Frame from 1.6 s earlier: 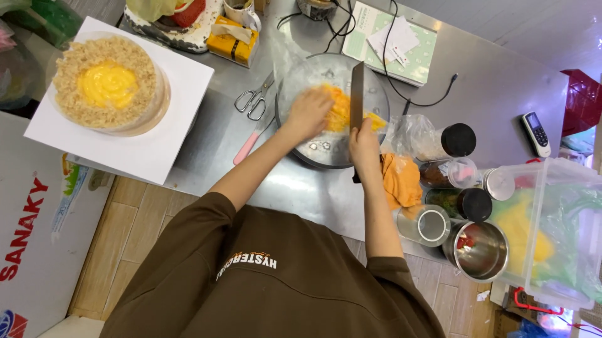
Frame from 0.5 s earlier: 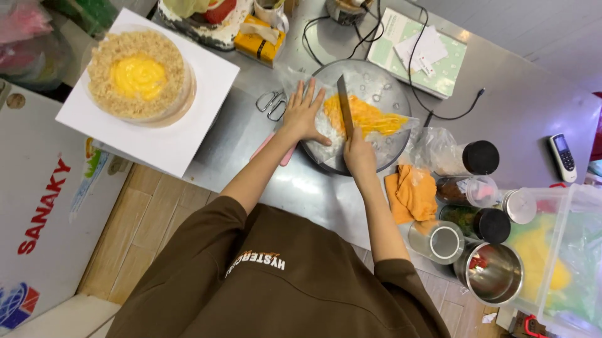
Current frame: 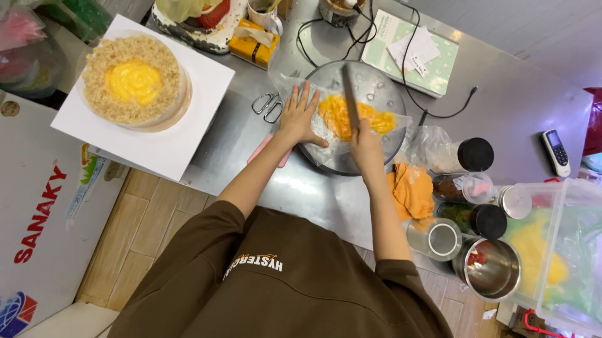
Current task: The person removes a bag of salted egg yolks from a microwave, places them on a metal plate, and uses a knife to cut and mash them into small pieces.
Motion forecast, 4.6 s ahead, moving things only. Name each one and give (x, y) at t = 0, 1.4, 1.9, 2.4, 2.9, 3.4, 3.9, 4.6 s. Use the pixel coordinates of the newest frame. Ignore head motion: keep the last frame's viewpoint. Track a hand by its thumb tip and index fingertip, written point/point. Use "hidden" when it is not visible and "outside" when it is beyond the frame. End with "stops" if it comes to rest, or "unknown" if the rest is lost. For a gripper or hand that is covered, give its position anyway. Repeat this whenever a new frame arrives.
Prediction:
long knife with black handle: (353, 109) (443, 76) (412, 110) (391, 114) (383, 116) (375, 113) (371, 117) (361, 115)
left hand: (325, 146)/(317, 87) (325, 144)/(316, 86) (332, 134)/(331, 89) (371, 136)/(378, 110) (361, 130)/(354, 94) (354, 139)/(332, 90) (345, 139)/(325, 90) (343, 137)/(325, 89)
right hand: (354, 130)/(358, 126) (411, 105)/(429, 95) (408, 126)/(412, 124) (388, 132)/(395, 131) (384, 128)/(390, 127) (376, 132)/(382, 130) (372, 133)/(378, 131) (363, 133)/(370, 129)

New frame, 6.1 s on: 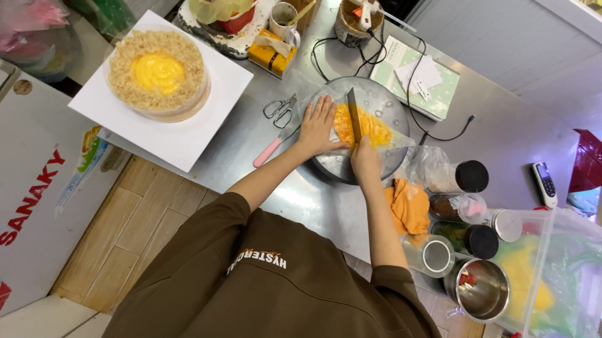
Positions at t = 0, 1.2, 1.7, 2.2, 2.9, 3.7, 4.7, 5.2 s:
long knife with black handle: (356, 127) (347, 126) (338, 124) (405, 150) (384, 126) (387, 125) (379, 125) (376, 125)
left hand: (347, 146)/(332, 100) (342, 146)/(326, 100) (333, 146)/(315, 98) (339, 149)/(337, 126) (367, 161)/(361, 108) (368, 147)/(364, 95) (346, 163)/(345, 120) (340, 163)/(349, 135)
right hand: (356, 142)/(362, 142) (350, 142)/(355, 140) (344, 146)/(349, 140) (399, 162)/(411, 146) (389, 142)/(393, 141) (389, 142)/(393, 141) (379, 143)/(385, 142) (376, 141)/(382, 140)

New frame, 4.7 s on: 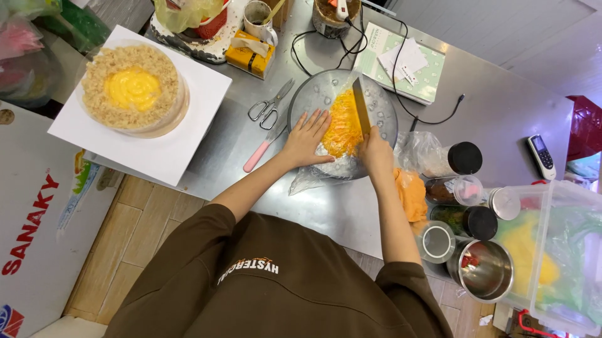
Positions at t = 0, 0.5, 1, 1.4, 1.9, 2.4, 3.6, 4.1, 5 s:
long knife with black handle: (363, 117) (360, 118) (352, 117) (345, 121) (340, 125) (333, 134) (332, 137) (367, 125) (386, 128)
left hand: (334, 159)/(328, 116) (329, 160)/(334, 131) (330, 163)/(331, 139) (329, 166)/(331, 140) (329, 167)/(328, 140) (328, 166)/(327, 146) (325, 167)/(325, 147) (328, 179)/(325, 165) (363, 155)/(368, 112)
right hand: (366, 135)/(371, 133) (363, 134)/(368, 132) (356, 134)/(362, 133) (350, 140)/(355, 139) (346, 147)/(350, 145) (342, 152)/(345, 151) (339, 158)/(344, 156) (367, 145)/(374, 141) (386, 144)/(391, 143)

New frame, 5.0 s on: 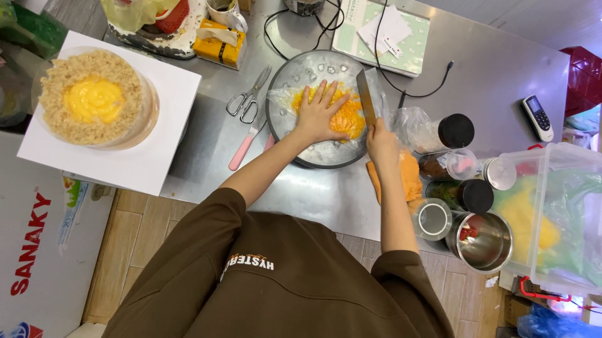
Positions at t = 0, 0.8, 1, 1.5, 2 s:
long knife with black handle: (369, 108) (357, 103) (356, 104) (343, 107) (341, 106)
left hand: (348, 140)/(348, 94) (338, 136)/(332, 92) (324, 129)/(315, 88) (322, 129)/(311, 89) (317, 133)/(324, 114)
right hand: (371, 125)/(376, 123) (361, 122)/(366, 121) (359, 123)/(365, 122) (349, 125)/(354, 122) (346, 124)/(352, 122)

